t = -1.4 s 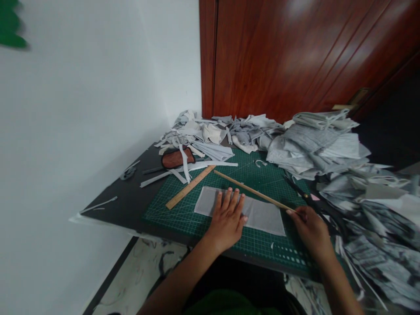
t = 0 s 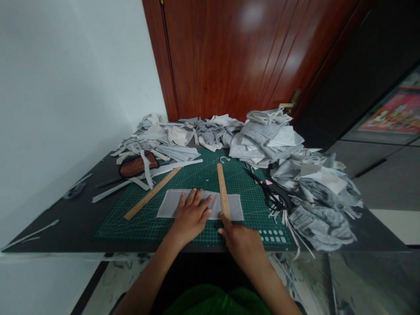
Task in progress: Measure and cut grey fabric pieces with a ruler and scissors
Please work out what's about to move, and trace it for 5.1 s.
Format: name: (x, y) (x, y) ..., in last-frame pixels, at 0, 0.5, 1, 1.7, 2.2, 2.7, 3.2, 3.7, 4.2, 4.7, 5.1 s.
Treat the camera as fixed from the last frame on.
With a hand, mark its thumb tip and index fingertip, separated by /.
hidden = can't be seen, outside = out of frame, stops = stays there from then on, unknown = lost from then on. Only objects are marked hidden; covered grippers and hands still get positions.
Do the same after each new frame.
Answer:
wooden ruler: (224, 200) (226, 200) (230, 202) (235, 205) (235, 206) stops
left hand: (208, 210)/(212, 199) (220, 200)/(220, 189) (224, 206)/(227, 193) (225, 207)/(229, 196) (225, 207)/(229, 196) unknown
right hand: (225, 229)/(223, 213) (225, 230)/(222, 214) (230, 232)/(225, 216) (240, 242)/(234, 217) (236, 231)/(234, 212) (240, 232)/(237, 214) (246, 228)/(238, 215) (245, 226)/(237, 213) (249, 225)/(241, 218) (247, 238)/(255, 238) (247, 239)/(256, 238)

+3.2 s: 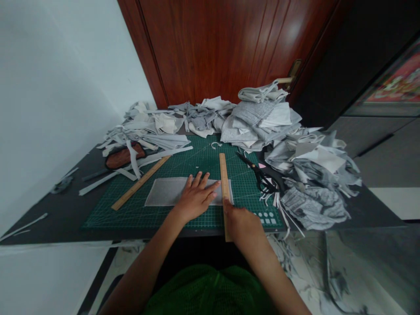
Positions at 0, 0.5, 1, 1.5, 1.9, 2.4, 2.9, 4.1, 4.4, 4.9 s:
left hand: (215, 194)/(220, 183) (220, 188)/(222, 177) (222, 190)/(225, 179) unknown
right hand: (233, 213)/(226, 200) (232, 211)/(225, 199) (236, 210)/(230, 203) (234, 223)/(243, 222) (234, 223)/(243, 222) (234, 224)/(243, 221) (234, 223)/(242, 221) (235, 224)/(241, 219) (233, 241)/(241, 222) (233, 251)/(237, 216)

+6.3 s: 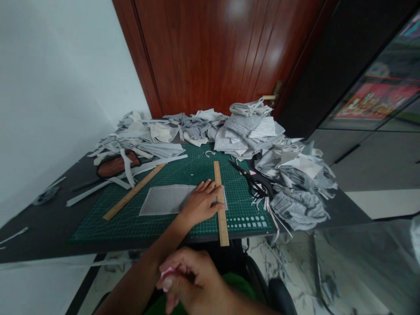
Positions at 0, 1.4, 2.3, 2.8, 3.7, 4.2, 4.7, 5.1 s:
pink tailor's chalk: (167, 274) (203, 225) (170, 278) (225, 225) (225, 187) (224, 187) (224, 187) (226, 199)
right hand: (161, 282)/(160, 275) (199, 223)/(198, 220) (165, 289)/(168, 276) (223, 229)/(224, 216) (220, 187)/(221, 184) (219, 190)/(219, 184) (219, 190)/(219, 184) (221, 200)/(222, 196)

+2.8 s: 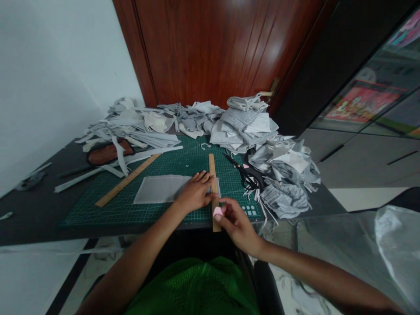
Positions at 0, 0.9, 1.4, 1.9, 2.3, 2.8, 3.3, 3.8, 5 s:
wooden ruler: (215, 190) (213, 190) (214, 191) (214, 191) (214, 190) (215, 191) (214, 191) (214, 183) (211, 169)
rectangular grey fabric piece: (177, 189) (177, 189) (177, 189) (177, 189) (177, 189) (177, 189) (176, 190) (166, 191) (162, 199)
pink tailor's chalk: (218, 212) (218, 179) (218, 179) (217, 179) (220, 190) (224, 201) (225, 189) (226, 177) (226, 177)
black scissors: (245, 171) (245, 171) (245, 171) (245, 171) (245, 171) (245, 171) (245, 171) (245, 171) (240, 182)
left hand: (217, 194)/(217, 179) (216, 196)/(215, 179) (216, 196)/(215, 180) (216, 195)/(214, 180) (217, 194)/(215, 180) (217, 195)/(216, 180) (204, 193)/(205, 186) (193, 198)/(189, 198) (191, 200)/(195, 192)
right hand: (216, 215)/(217, 204) (214, 179)/(215, 176) (213, 181)/(213, 176) (213, 181)/(213, 176) (214, 191)/(216, 188) (223, 199)/(222, 202) (219, 190)/(219, 177) (221, 213)/(208, 207) (238, 177)/(243, 173)

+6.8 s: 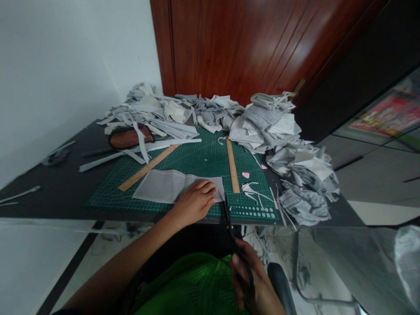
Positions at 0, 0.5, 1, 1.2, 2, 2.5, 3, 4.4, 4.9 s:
black scissors: (232, 236) (230, 235) (231, 235) (230, 236) (230, 236) (230, 236) (230, 233) (229, 224) (229, 219)
left hand: (216, 200)/(219, 194) (217, 201)/(219, 194) (216, 201)/(219, 194) (216, 201)/(219, 194) (216, 201)/(218, 194) (216, 201)/(218, 194) (218, 203)/(214, 183) (225, 221)/(213, 182) (224, 216)/(214, 181)
right hand: (234, 254)/(229, 241) (230, 254)/(227, 240) (231, 255)/(227, 241) (231, 255)/(227, 241) (231, 256)/(228, 243) (230, 258)/(228, 243) (237, 252)/(232, 244) (227, 239)/(229, 231) (235, 233)/(234, 231)

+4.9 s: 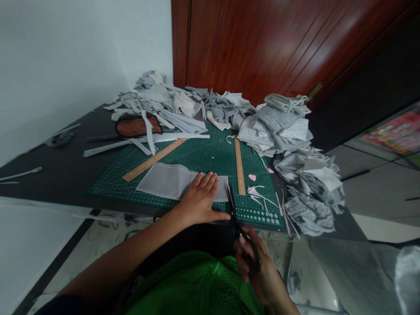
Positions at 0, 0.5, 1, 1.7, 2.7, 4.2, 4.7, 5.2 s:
rectangular grey fabric piece: (182, 183) (183, 183) (182, 183) (182, 184) (183, 183) (202, 176) stops
black scissors: (236, 221) (235, 217) (233, 215) (231, 213) (233, 213) (244, 253) (241, 255) (239, 257)
left hand: (229, 218)/(220, 181) (229, 213)/(220, 182) (230, 218)/(219, 182) (229, 219)/(219, 181) (230, 222)/(220, 182) (213, 218)/(219, 198) (213, 233)/(219, 208) (215, 229)/(221, 209)
right hand: (242, 237)/(239, 234) (238, 227)/(237, 226) (231, 221)/(232, 221) (230, 223)/(230, 222) (237, 221)/(235, 222) (260, 283)/(246, 256) unknown

